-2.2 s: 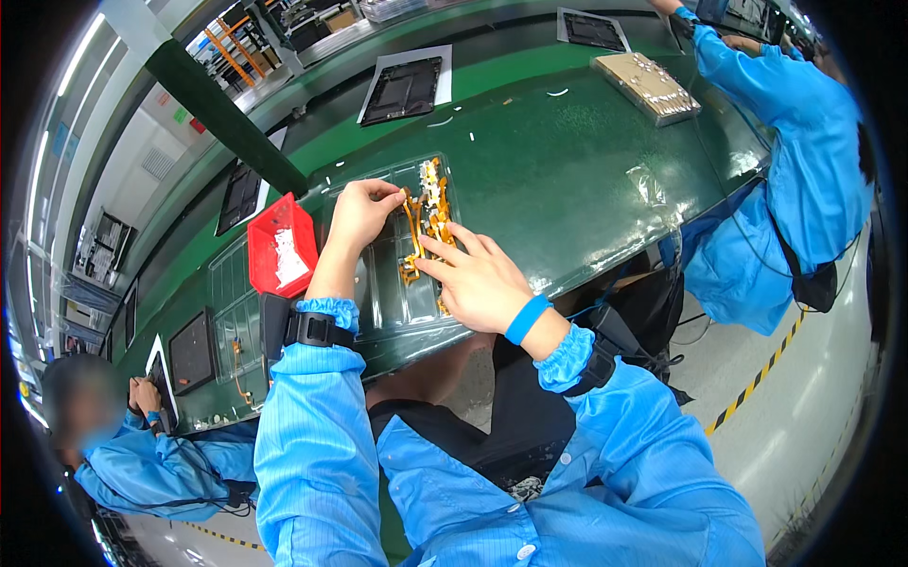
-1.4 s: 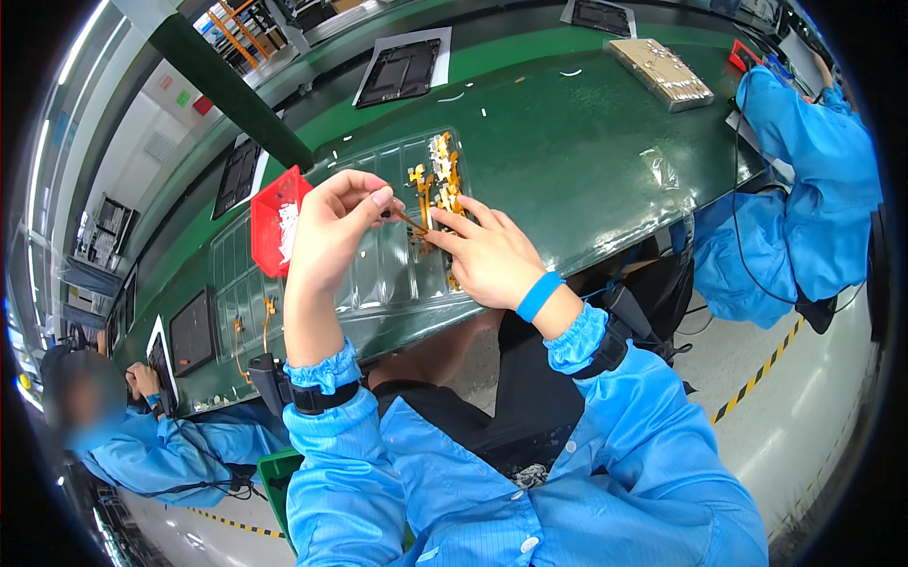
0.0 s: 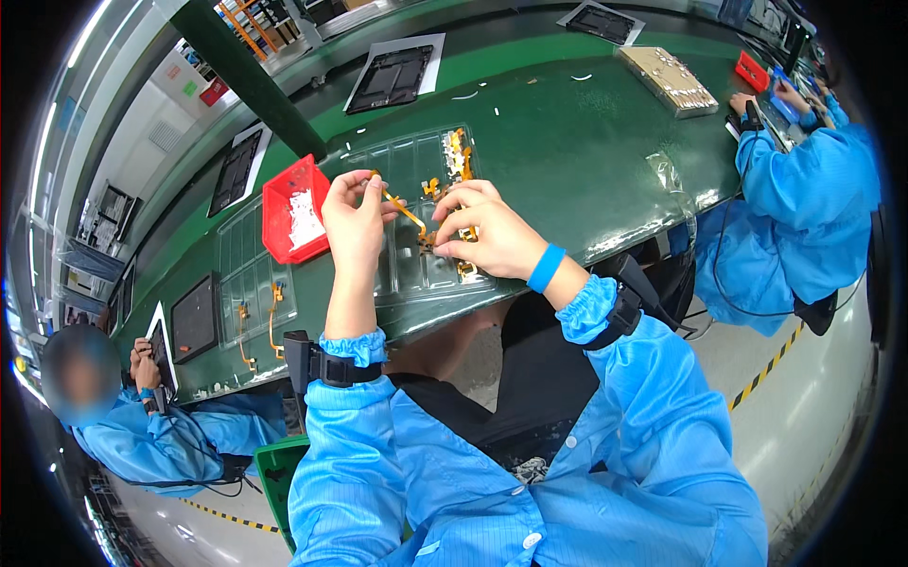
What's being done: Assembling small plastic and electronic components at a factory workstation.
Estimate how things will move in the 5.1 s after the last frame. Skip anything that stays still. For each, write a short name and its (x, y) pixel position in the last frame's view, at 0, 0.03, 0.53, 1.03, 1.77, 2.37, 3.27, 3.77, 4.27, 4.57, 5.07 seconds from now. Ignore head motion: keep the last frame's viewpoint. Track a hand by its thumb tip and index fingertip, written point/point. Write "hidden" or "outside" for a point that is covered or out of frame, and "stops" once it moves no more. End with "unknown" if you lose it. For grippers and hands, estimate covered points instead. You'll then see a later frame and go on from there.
orange flex cable: (404, 211) (404, 211) (428, 224) (429, 239) (382, 288) (415, 436) (427, 436) (417, 447) (382, 482) (349, 495) (352, 487)
left hand: (378, 176)/(373, 175) (381, 177)/(376, 175) (426, 231)/(393, 181) (428, 234)/(418, 206) (372, 282)/(363, 269) (399, 479)/(401, 470) (422, 449)/(429, 448) (404, 450)/(392, 442) (382, 487)/(372, 485) (336, 526)/(334, 530) (368, 499)/(352, 499)
right hand: (443, 256)/(444, 249) (442, 256)/(444, 248) (440, 250)/(443, 241) (442, 253)/(444, 243) (443, 241)/(449, 240) (424, 408)/(405, 387) (433, 416)/(416, 409) (415, 436)/(413, 430) (380, 473)/(382, 471) (343, 468)/(346, 468) (345, 474)/(349, 474)

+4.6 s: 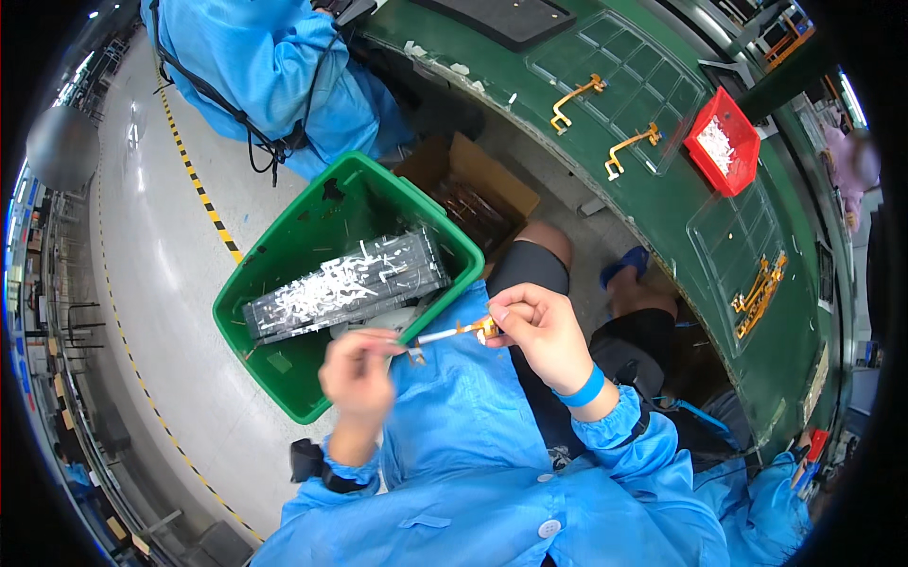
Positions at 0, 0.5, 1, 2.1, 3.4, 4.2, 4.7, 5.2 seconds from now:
orange flex cable: (454, 333) (466, 328) (462, 323) (475, 347) (500, 334) (507, 350) (522, 335) (520, 348)
left hand: (382, 339)/(379, 342) (466, 355)/(460, 344) (459, 336)/(454, 330) (469, 352)/(474, 358) (344, 333)/(331, 302) (481, 331)/(494, 358) (507, 320)/(506, 307) (508, 346)/(513, 337)
right hand: (496, 308)/(489, 308) (476, 309)/(471, 310) (467, 309)/(465, 308) (509, 343)/(495, 341) (515, 342)/(501, 337) (533, 375)/(520, 366) (533, 345)/(523, 344) (533, 353)/(523, 351)

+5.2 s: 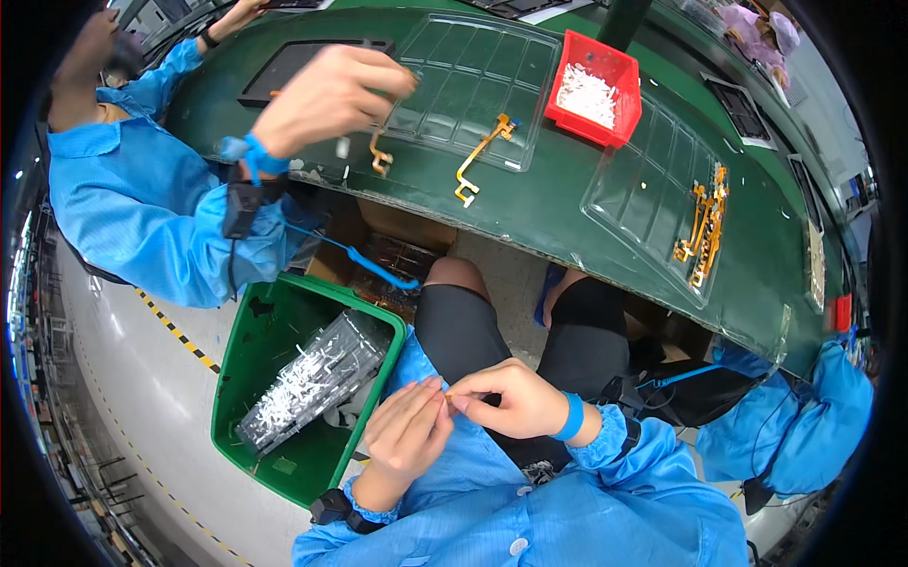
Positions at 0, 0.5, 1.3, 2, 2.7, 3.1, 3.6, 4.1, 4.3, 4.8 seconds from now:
orange flex cable: (448, 400) (446, 404) (435, 416) (435, 424) (464, 364) (451, 247) (404, 139) (415, 126) stops
left hand: (438, 401)/(437, 393) (440, 405)/(443, 398) (433, 425)/(414, 419) (424, 420)/(416, 417) (420, 396)/(437, 370) (441, 261)/(446, 262) (413, 126)/(413, 131) (468, 98)/(470, 95) (683, 251)/(692, 232) (676, 256)/(679, 249)
right hand: (460, 400)/(453, 401) (465, 408)/(455, 408) (455, 420)/(443, 421) (457, 429)/(442, 427) (470, 384)/(451, 374) (474, 347)/(468, 306) (554, 375)/(546, 361) (686, 302)/(683, 292) (713, 268)/(722, 243) (697, 269)/(700, 236)

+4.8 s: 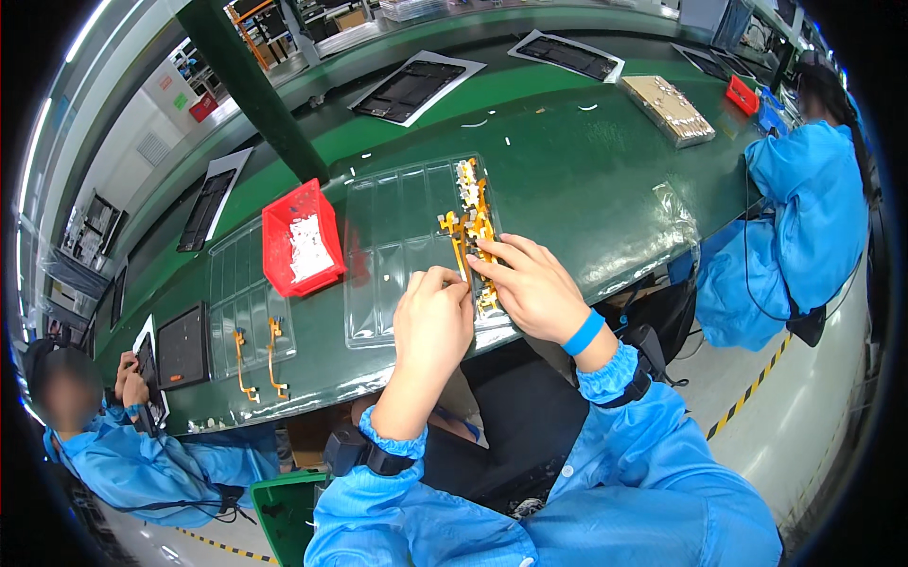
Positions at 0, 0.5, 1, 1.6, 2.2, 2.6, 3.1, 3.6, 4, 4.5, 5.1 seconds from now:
orange flex cable: (467, 252) (456, 256) (445, 260) (361, 443) (364, 548) (380, 550) (377, 555) (346, 542) (353, 548) (358, 547) (350, 545)
left hand: (467, 298)/(467, 289) (443, 265)/(443, 271) (448, 260)/(441, 253) (333, 460)/(335, 442) (356, 563)/(353, 557) (371, 551)/(367, 550) (370, 556)/(364, 557) outside (367, 552)/(353, 559) (369, 550)/(360, 553) outside/(327, 561)
right hand: (502, 284)/(477, 258) (499, 287)/(471, 256) (492, 289)/(466, 268) (468, 417)/(450, 391) (362, 531)/(365, 538) (373, 546)/(376, 548) (364, 548)/(380, 556) (339, 533)/(348, 539) (341, 540)/(346, 542) (346, 543)/(353, 544) (342, 532)/(348, 537)

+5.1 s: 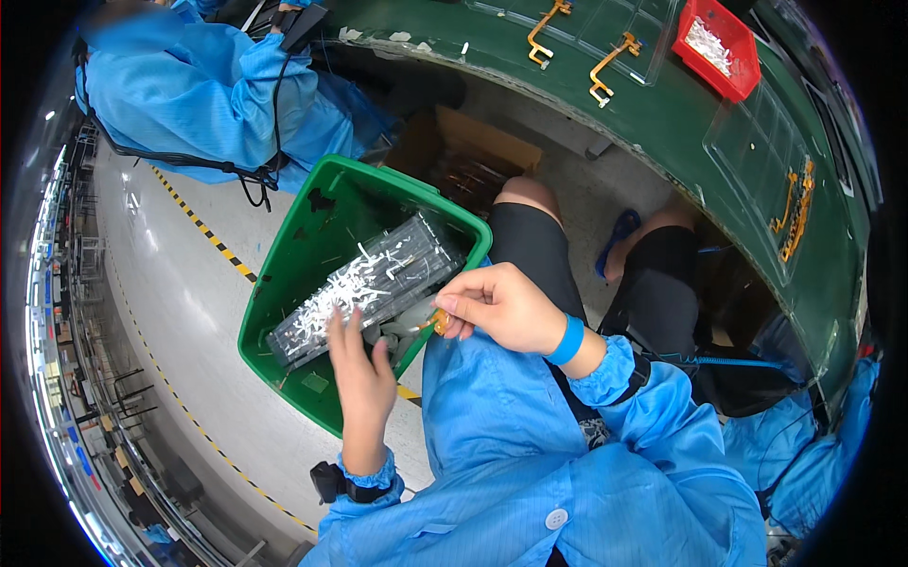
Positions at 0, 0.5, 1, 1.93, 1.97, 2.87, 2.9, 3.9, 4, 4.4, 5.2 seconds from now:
orange flex cable: (430, 323) (457, 319) (473, 328) (465, 303) (468, 302) (490, 318) (495, 318) (501, 313) (500, 312) (500, 297) (524, 197)
left hand: (359, 338)/(343, 313) (417, 327)/(449, 335) (459, 317)/(455, 312) (341, 318)/(313, 296) (348, 316)/(310, 289) (467, 303)/(472, 312) (474, 305)/(477, 314) (500, 315)/(497, 312) (499, 315)/(494, 312) (338, 295)/(343, 292) (502, 126)/(511, 137)
right hand: (442, 300)/(435, 310) (479, 285)/(468, 298) (492, 325)/(483, 329) (483, 303)/(468, 305) (484, 303)/(469, 305) (538, 307)/(518, 308) (537, 309)/(516, 311) (526, 315)/(514, 320) (525, 317)/(513, 320) (528, 302)/(515, 290) (552, 253)/(539, 234)

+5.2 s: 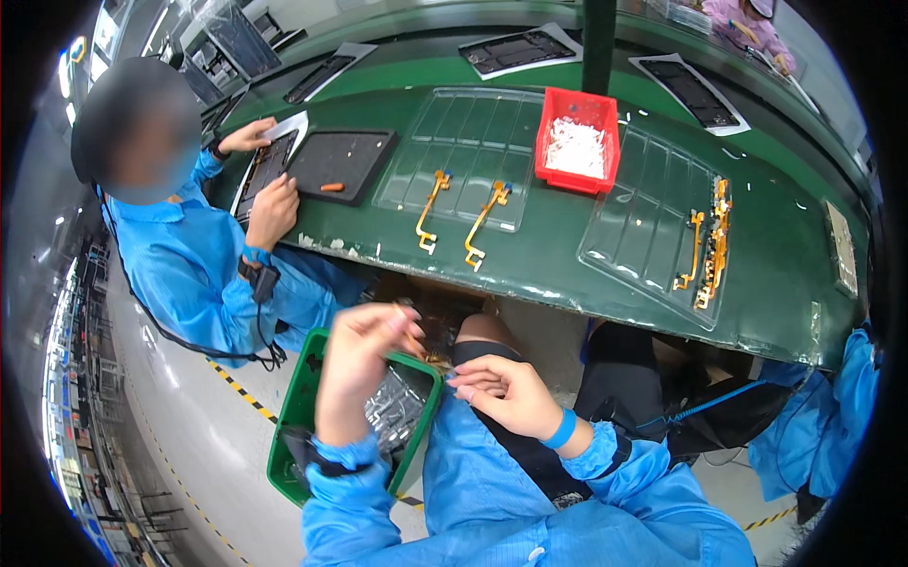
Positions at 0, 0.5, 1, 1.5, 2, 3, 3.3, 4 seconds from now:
orange flex cable: (430, 357) (380, 209) (414, 199) (414, 199) (414, 199) hidden hidden hidden
orange flex cable: (695, 251) (695, 251) (695, 251) (689, 244) (643, 359) (567, 399) (541, 426) (521, 427)
left hand: (398, 317)/(412, 317) (391, 188)/(393, 193) (577, 291)/(580, 278) (672, 275)/(669, 267) (617, 343)/(613, 350) (481, 429)/(476, 420) (530, 421)/(527, 416) (500, 426)/(502, 426)
right hand: (464, 388)/(455, 376) (469, 405)/(464, 401) (627, 338)/(632, 322) (687, 306)/(703, 268) (622, 371)/(596, 362) (569, 400)/(564, 394) (544, 413)/(531, 423) (516, 408)/(508, 430)

